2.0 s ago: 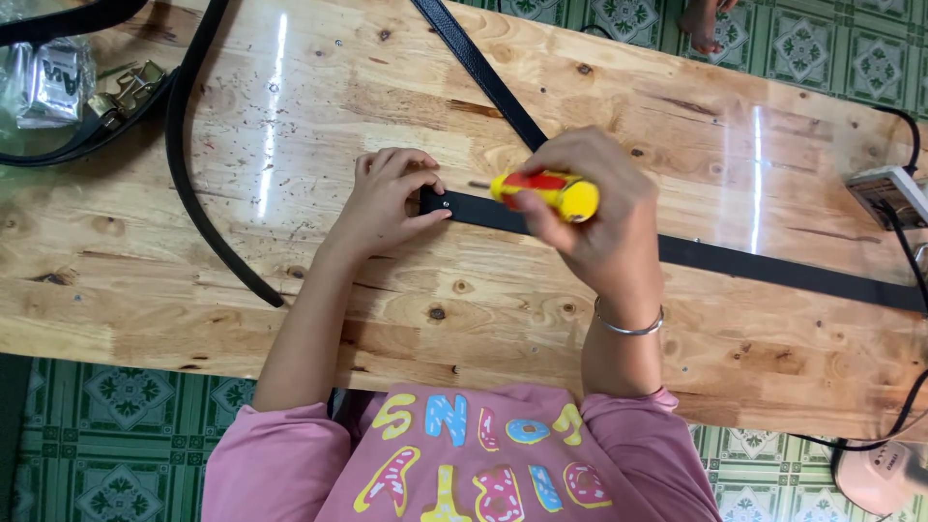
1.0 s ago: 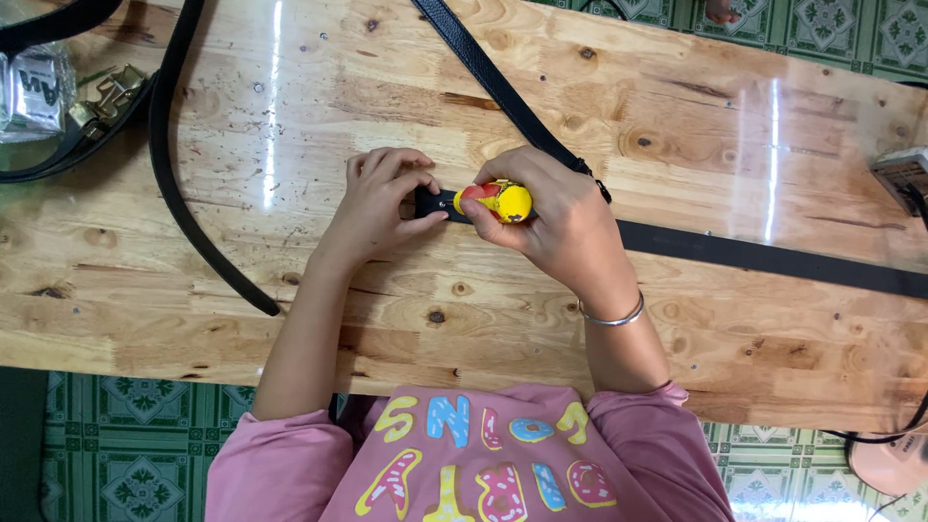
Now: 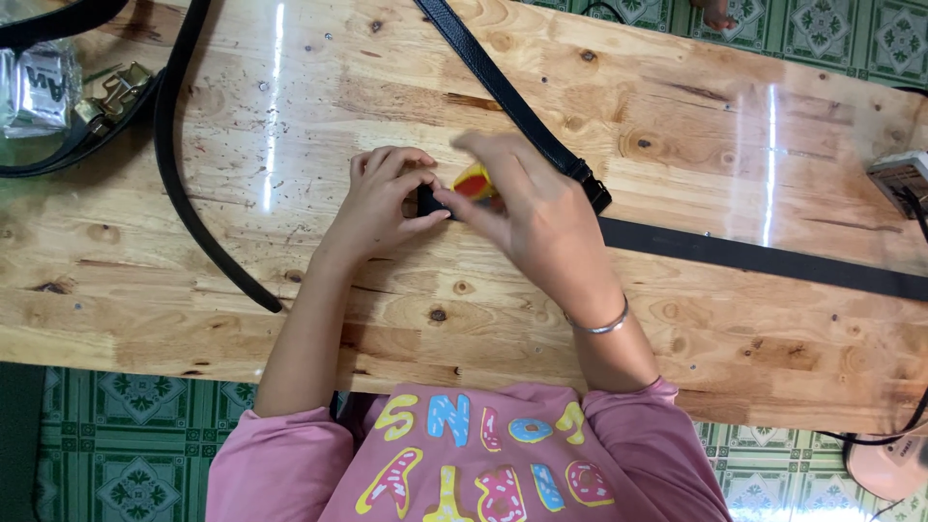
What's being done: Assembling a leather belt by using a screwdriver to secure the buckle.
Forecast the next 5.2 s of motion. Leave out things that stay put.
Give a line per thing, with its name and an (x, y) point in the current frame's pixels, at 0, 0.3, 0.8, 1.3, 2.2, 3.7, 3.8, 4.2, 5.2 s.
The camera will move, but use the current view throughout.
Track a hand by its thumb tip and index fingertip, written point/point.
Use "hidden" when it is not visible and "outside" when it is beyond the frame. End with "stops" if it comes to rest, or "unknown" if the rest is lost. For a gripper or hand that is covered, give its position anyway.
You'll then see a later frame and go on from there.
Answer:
yellow and red screwdriver: (473, 181) (467, 172) (477, 161) (477, 167) (469, 171) (477, 168) (479, 171) (478, 177) (478, 182)
right hand: (441, 195)/(462, 144) (450, 179)/(447, 140) (492, 171)/(468, 93) (475, 178)/(454, 119) (453, 191)/(439, 144) (482, 188)/(465, 113) (469, 186)/(454, 132) (458, 190)/(456, 143) (458, 203)/(453, 132)

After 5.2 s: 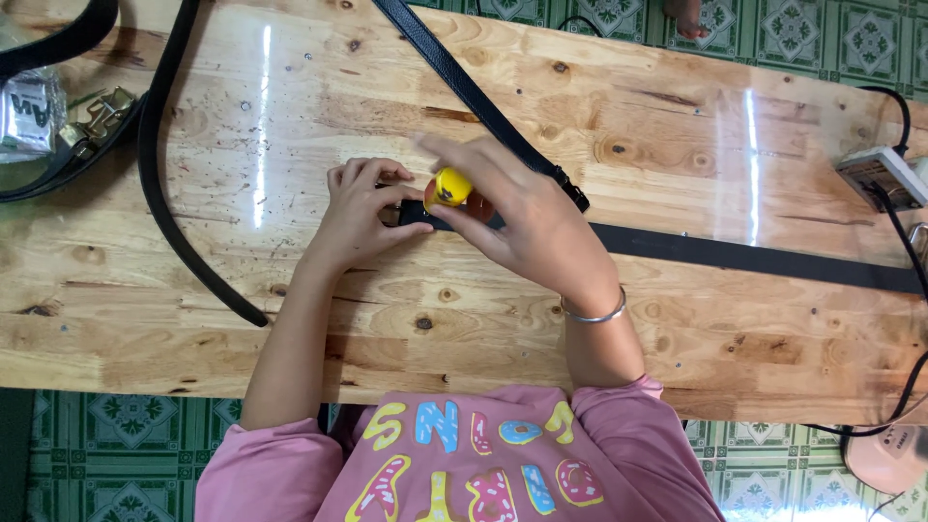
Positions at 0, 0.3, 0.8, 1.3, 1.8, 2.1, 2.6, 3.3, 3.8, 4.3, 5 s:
left hand: (430, 230)/(427, 201) (431, 229)/(425, 202) (429, 230)/(426, 201) (432, 232)/(424, 203) (431, 231)/(424, 200) (433, 231)/(427, 200) (430, 230)/(425, 200) (433, 230)/(427, 199) (410, 231)/(413, 196) (410, 223)/(413, 195) (406, 210)/(414, 192)
right hand: (431, 210)/(421, 141) (419, 181)/(436, 139) (425, 217)/(412, 144) (439, 212)/(423, 147) (434, 214)/(417, 157) (447, 218)/(425, 143) (433, 203)/(427, 147) (454, 215)/(432, 151) (435, 202)/(443, 178) (461, 199)/(421, 140) (436, 201)/(430, 158)

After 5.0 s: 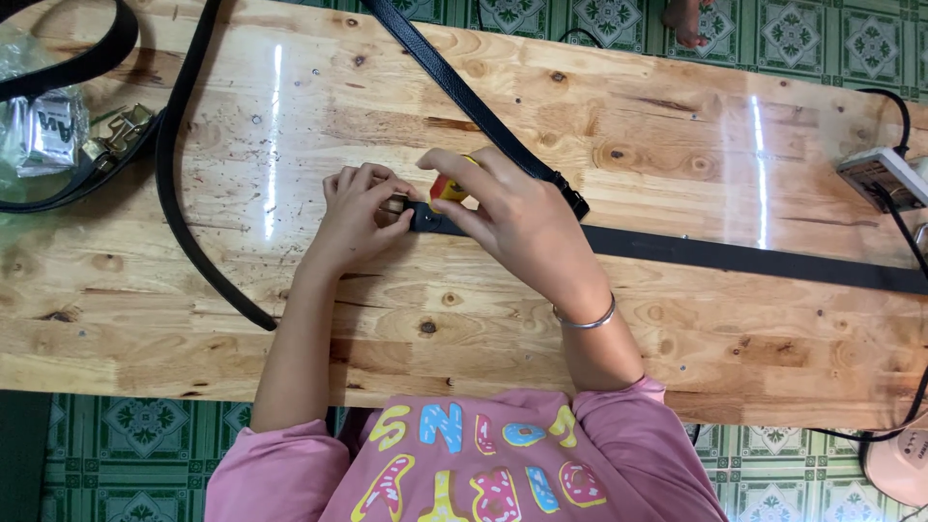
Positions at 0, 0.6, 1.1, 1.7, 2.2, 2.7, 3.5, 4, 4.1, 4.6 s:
yellow and red screwdriver: (450, 186) (454, 182) (454, 194) (458, 204) (460, 190) (451, 193) (460, 193) (454, 195) (452, 197) (452, 205)
left hand: (410, 216)/(417, 198) (411, 214)/(391, 215) (406, 217)/(388, 217) (407, 213)/(389, 214) (429, 243)/(430, 201) (432, 231)/(428, 201) (420, 239)/(417, 202) (410, 237)/(411, 203) (417, 236)/(411, 206) (406, 218)/(405, 197)
right hand: (436, 203)/(429, 162) (442, 202)/(429, 157) (444, 211)/(441, 172) (440, 223)/(449, 192) (455, 209)/(434, 153) (450, 208)/(419, 142) (444, 212)/(429, 143) (460, 216)/(434, 148) (458, 219)/(429, 151) (459, 223)/(425, 161)

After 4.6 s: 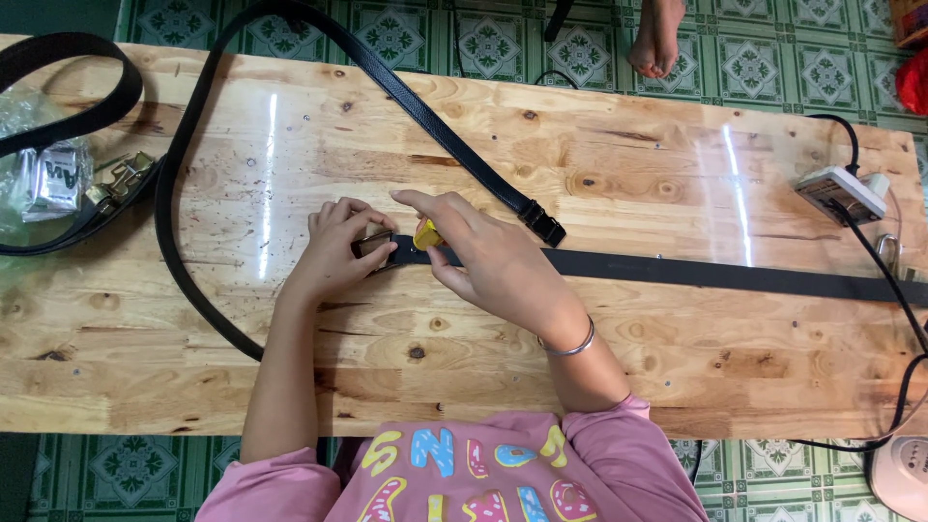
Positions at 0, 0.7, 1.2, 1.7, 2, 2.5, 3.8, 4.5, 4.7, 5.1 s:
left hand: (391, 249)/(390, 229) (387, 255)/(381, 240) (375, 254)/(371, 247) (393, 250)/(389, 248) (392, 253)/(387, 248) (393, 255)/(386, 247) (395, 254)/(387, 248) (392, 252)/(385, 245) (393, 252)/(387, 244) (395, 251)/(394, 248)
right hand: (435, 250)/(401, 195) (435, 248)/(398, 190) (434, 250)/(400, 197) (435, 249)/(401, 194) (434, 249)/(400, 195) (419, 245)/(399, 193) (420, 240)/(392, 181) (413, 237)/(399, 198) (415, 241)/(389, 184) (419, 261)/(402, 224)

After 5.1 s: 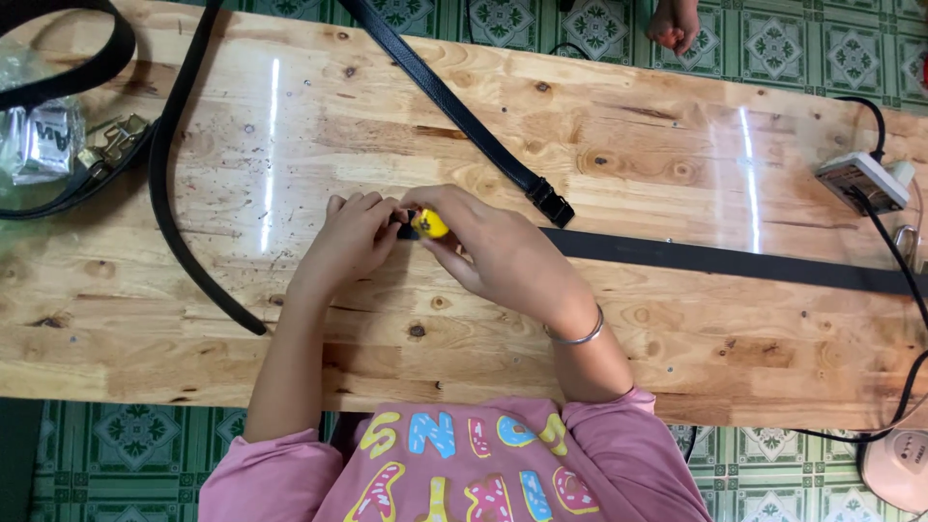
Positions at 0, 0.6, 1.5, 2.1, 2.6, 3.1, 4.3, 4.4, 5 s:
yellow and red screwdriver: (428, 223) (450, 182) (440, 254) (694, 240) (618, 219) (610, 218) (633, 199) stops
smooth black belt with pin buckle: (657, 254) (660, 252) (661, 251) (592, 240) (558, 232) (546, 237) stops
left hand: (397, 227)/(396, 224) (412, 238)/(396, 232) (405, 238)/(416, 212) (362, 221)/(356, 195) (480, 246)/(487, 206) (513, 245)/(507, 218) stops
right hand: (421, 238)/(405, 198) (419, 203)/(421, 166) (463, 262)/(433, 239) (674, 246)/(694, 228) (609, 234)/(614, 216) (603, 233)/(604, 213) (632, 206)/(642, 177) (632, 204)/(643, 174) (630, 206)/(633, 147)

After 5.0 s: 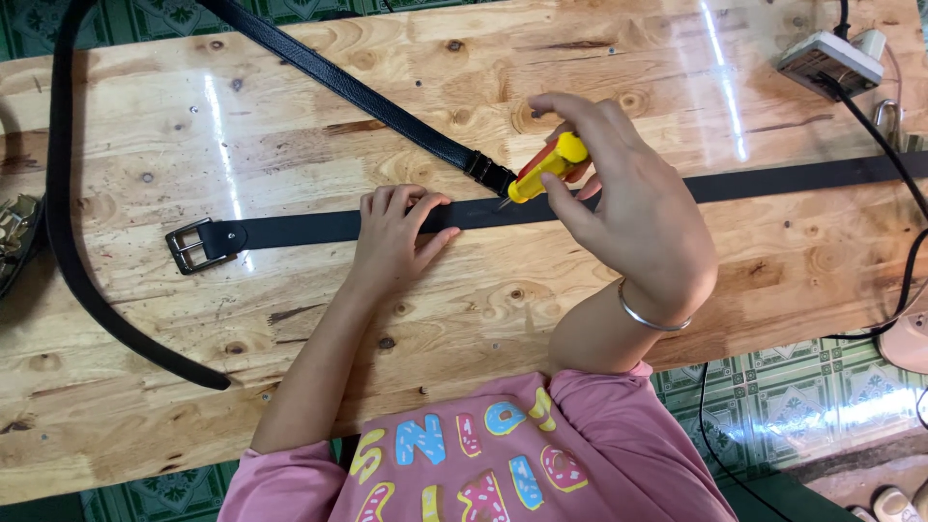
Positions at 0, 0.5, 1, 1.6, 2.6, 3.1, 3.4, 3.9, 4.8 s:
yellow and red screwdriver: (545, 168) (533, 169) (538, 174) (552, 177) (515, 230) (509, 213) (506, 213) (498, 180) (486, 195)
smooth black belt with pin buckle: (494, 212) (495, 211) (494, 212) (494, 213) (475, 215) stops
right hand: (550, 175)/(535, 106) (557, 176)/(520, 132) (546, 188)/(524, 131) (536, 192)/(540, 155) (527, 249)/(500, 224) (518, 234)/(501, 199) (513, 233)/(491, 202) (494, 194)/(484, 149) (485, 212)/(473, 169)

